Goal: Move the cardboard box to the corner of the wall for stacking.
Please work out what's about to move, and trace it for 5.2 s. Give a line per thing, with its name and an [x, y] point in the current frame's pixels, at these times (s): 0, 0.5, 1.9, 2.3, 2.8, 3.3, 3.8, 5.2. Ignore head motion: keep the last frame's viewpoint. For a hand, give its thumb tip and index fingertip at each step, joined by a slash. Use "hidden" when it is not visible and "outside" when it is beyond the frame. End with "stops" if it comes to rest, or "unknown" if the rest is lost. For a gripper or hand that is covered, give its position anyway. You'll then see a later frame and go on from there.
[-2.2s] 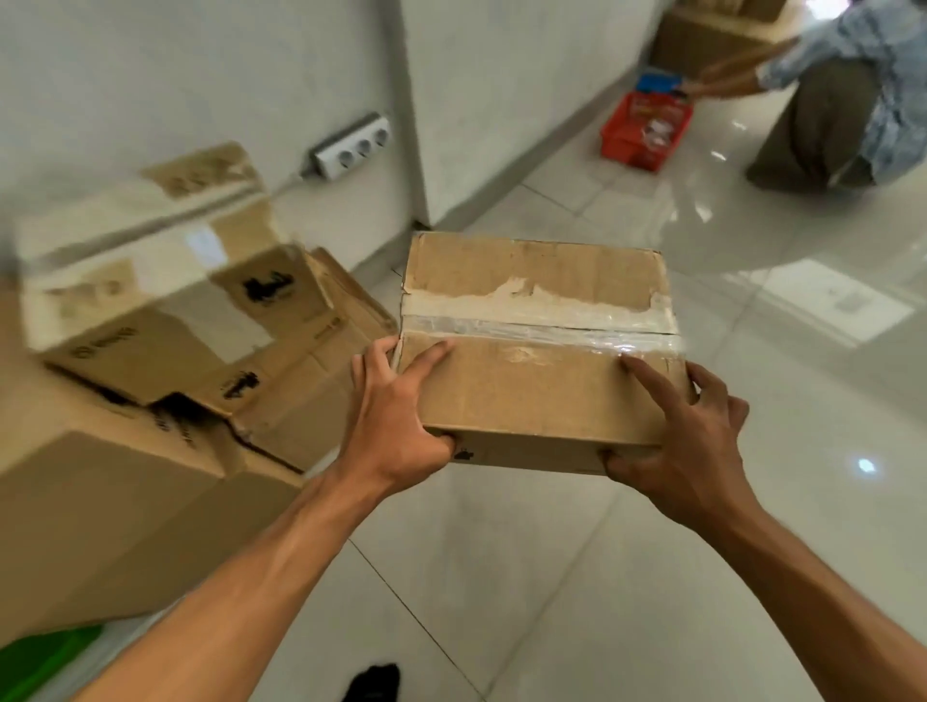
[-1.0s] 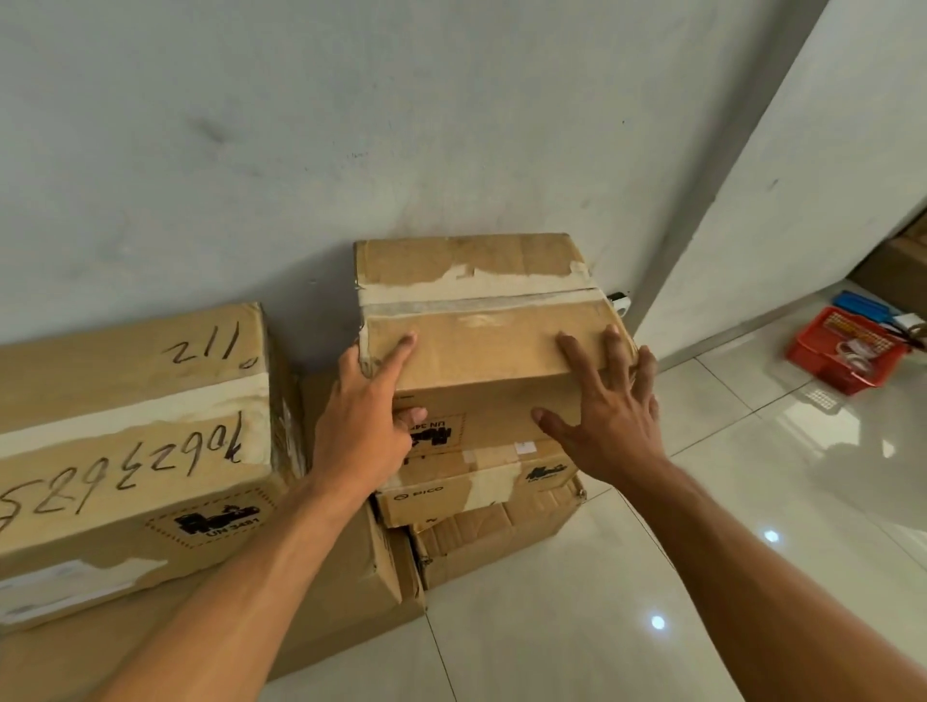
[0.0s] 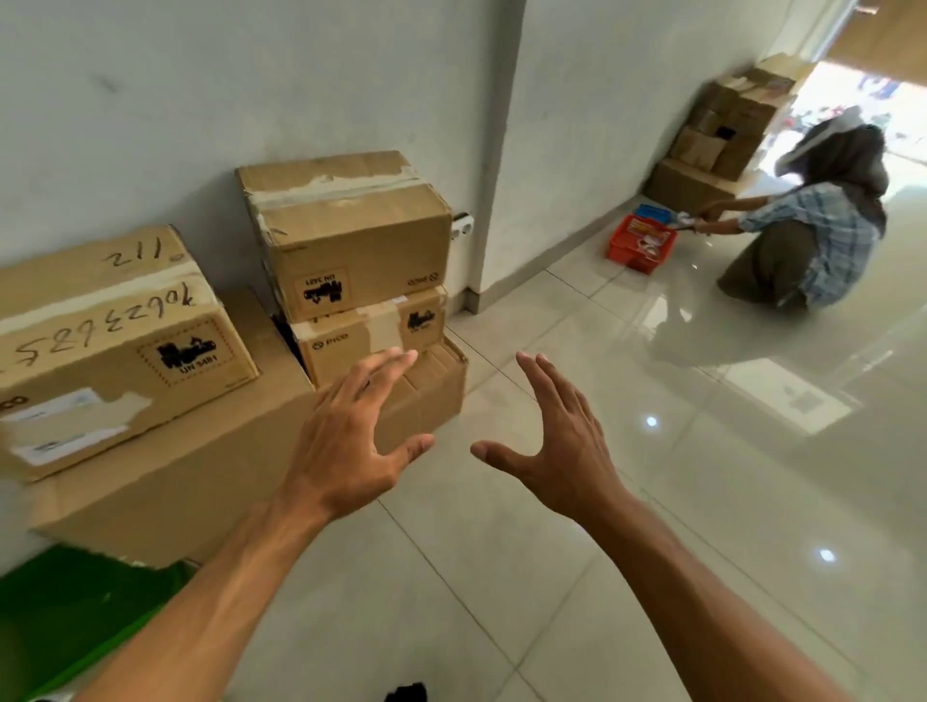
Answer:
worn cardboard box with handwritten numbers: hidden outside outside outside outside outside [349, 340] [45, 252]
left hand: [436, 438]/[410, 347] [477, 645]/[457, 482] outside outside outside outside [89, 403]/[98, 323] outside
right hand: [473, 446]/[523, 349] [516, 689]/[625, 536] outside outside outside outside [308, 579]/[364, 415] [102, 281]/[82, 168]

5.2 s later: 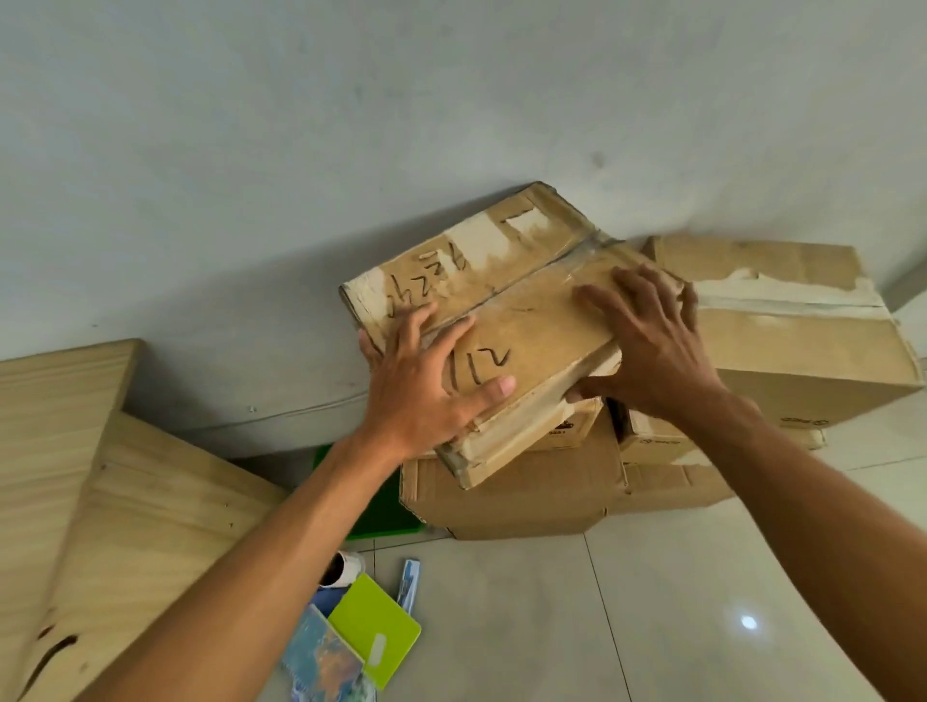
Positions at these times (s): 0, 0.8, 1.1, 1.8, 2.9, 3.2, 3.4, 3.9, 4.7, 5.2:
worn cardboard box with handwritten numbers: [507, 326] [499, 295] [480, 304] stops
left hand: [506, 379]/[470, 312] [468, 379]/[454, 290] [453, 409]/[443, 320] outside outside outside outside outside outside outside
right hand: [565, 404]/[583, 284] [510, 386]/[558, 285] [526, 444]/[596, 326] outside unknown

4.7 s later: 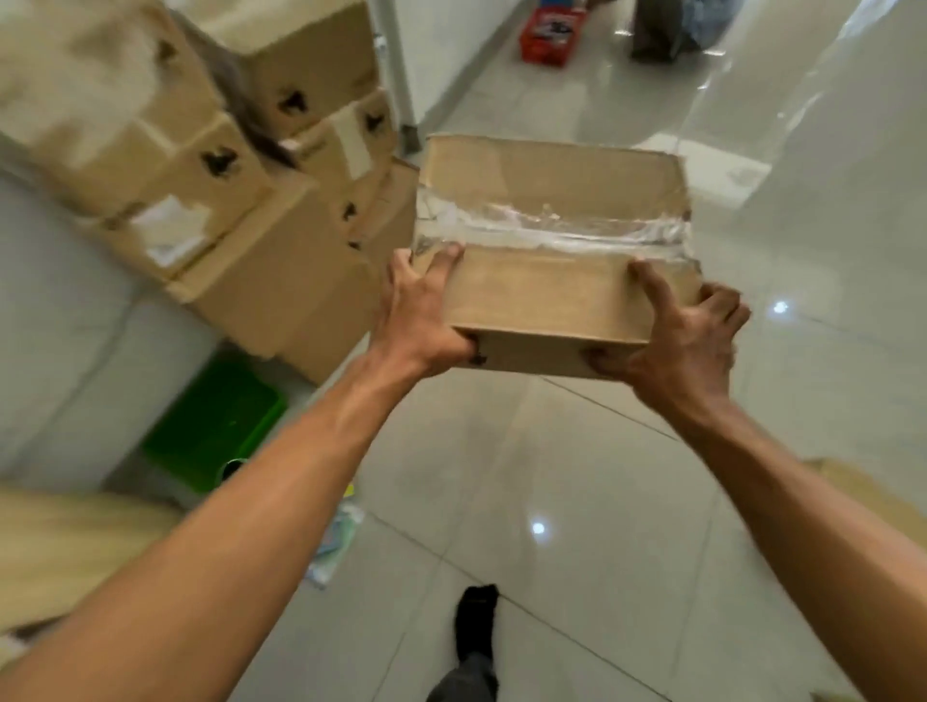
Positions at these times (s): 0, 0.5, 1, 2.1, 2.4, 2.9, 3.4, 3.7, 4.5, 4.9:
cardboard box with wrinkled clear tape: [555, 253] [274, 63] outside outside outside stops
left hand: [476, 345]/[454, 245] [179, 203]/[70, 47] outside outside outside outside [608, 204]/[583, 253] [854, 344]/outside outside outside
right hand: [584, 356]/[640, 262] [349, 159]/outside outside outside outside outside [570, 150]/[459, 140] [789, 297]/[717, 362] outside outside

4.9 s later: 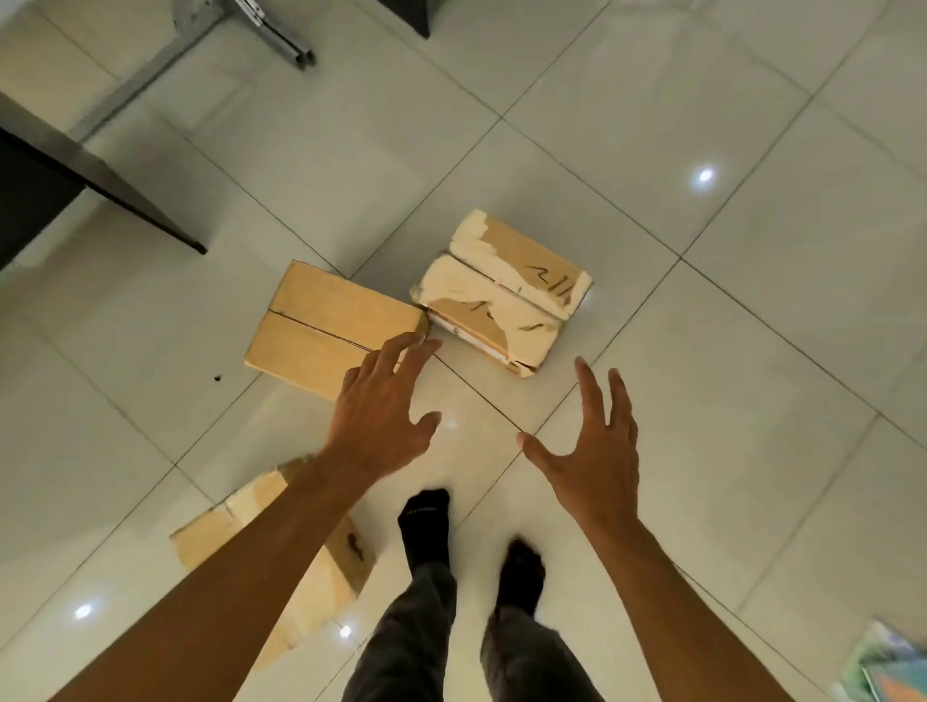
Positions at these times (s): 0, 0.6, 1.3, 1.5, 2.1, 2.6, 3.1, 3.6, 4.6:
peeling cardboard box with white shipping label: [503, 292] [503, 287] [557, 274] [606, 272] outside hidden hidden hidden hidden
left hand: [440, 416]/[434, 341] [447, 342]/[438, 274] [492, 317]/[482, 234] [516, 325]/[507, 206] unknown
right hand: [518, 431]/[582, 359] [495, 374]/[530, 317] [543, 360]/[597, 300] [580, 384]/[669, 307] unknown

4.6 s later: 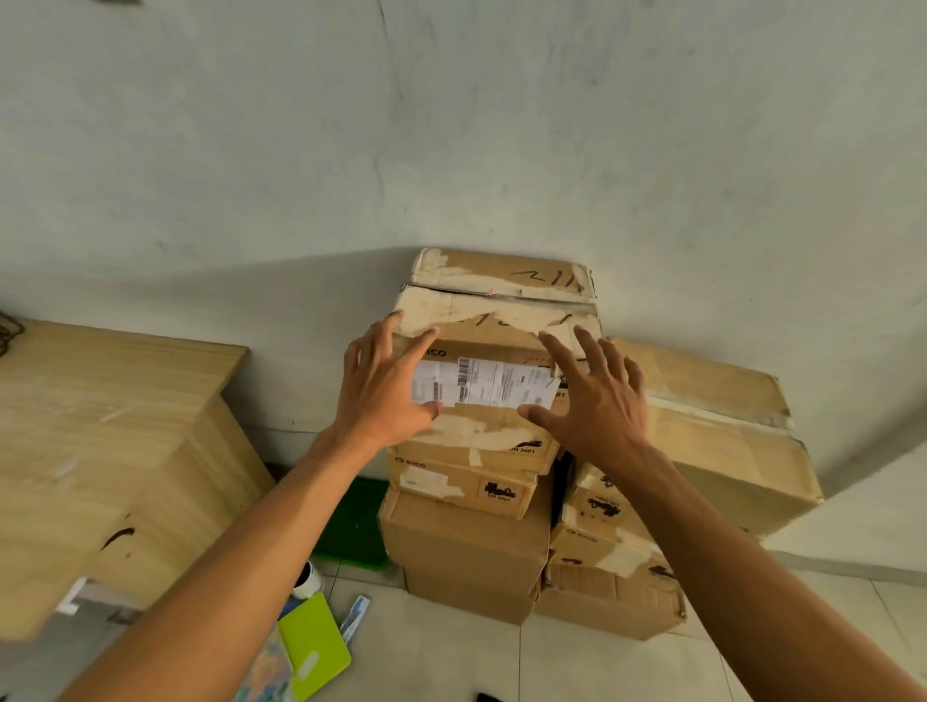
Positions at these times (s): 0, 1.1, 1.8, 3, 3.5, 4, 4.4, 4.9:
peeling cardboard box with white shipping label: [492, 330] [471, 333] stops
right hand: [519, 406]/[549, 327] outside unknown

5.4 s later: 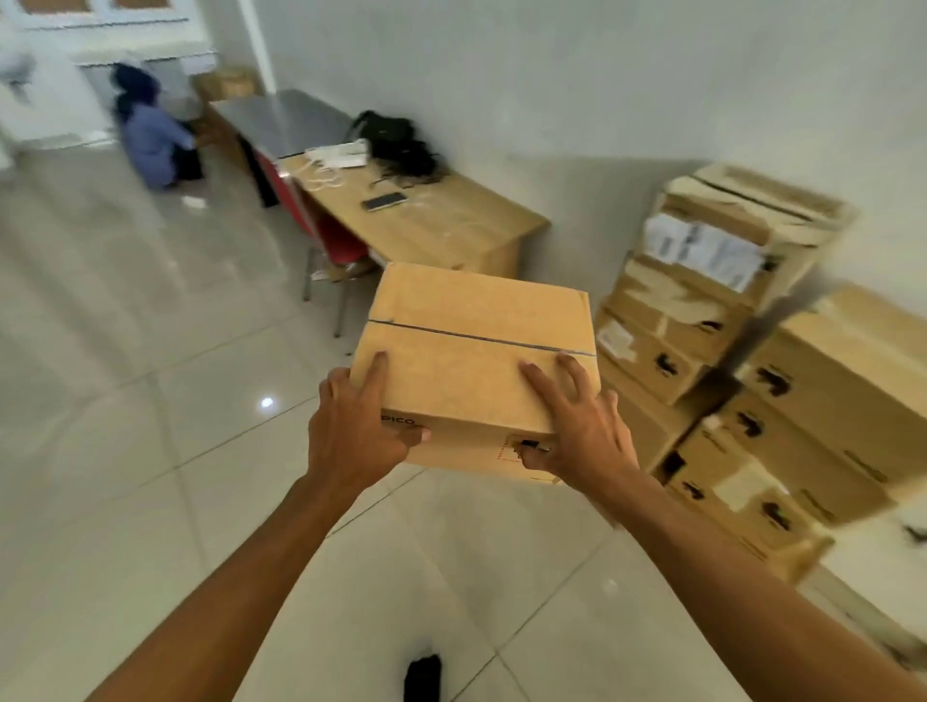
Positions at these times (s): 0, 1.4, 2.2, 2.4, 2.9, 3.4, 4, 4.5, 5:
plain cardboard box with thin dark seam: [478, 369] outside outside outside outside outside hidden hidden hidden
left hand: [432, 438]/[380, 355] outside [875, 309]/[908, 248] [837, 304]/[868, 244] [759, 351]/[781, 290] [556, 405]/[546, 347] [229, 575]/[189, 520] outside outside
right hand: [514, 454]/[528, 359] outside outside outside [834, 399]/[926, 343] [623, 401]/[658, 334] [297, 535]/[301, 453] outside outside

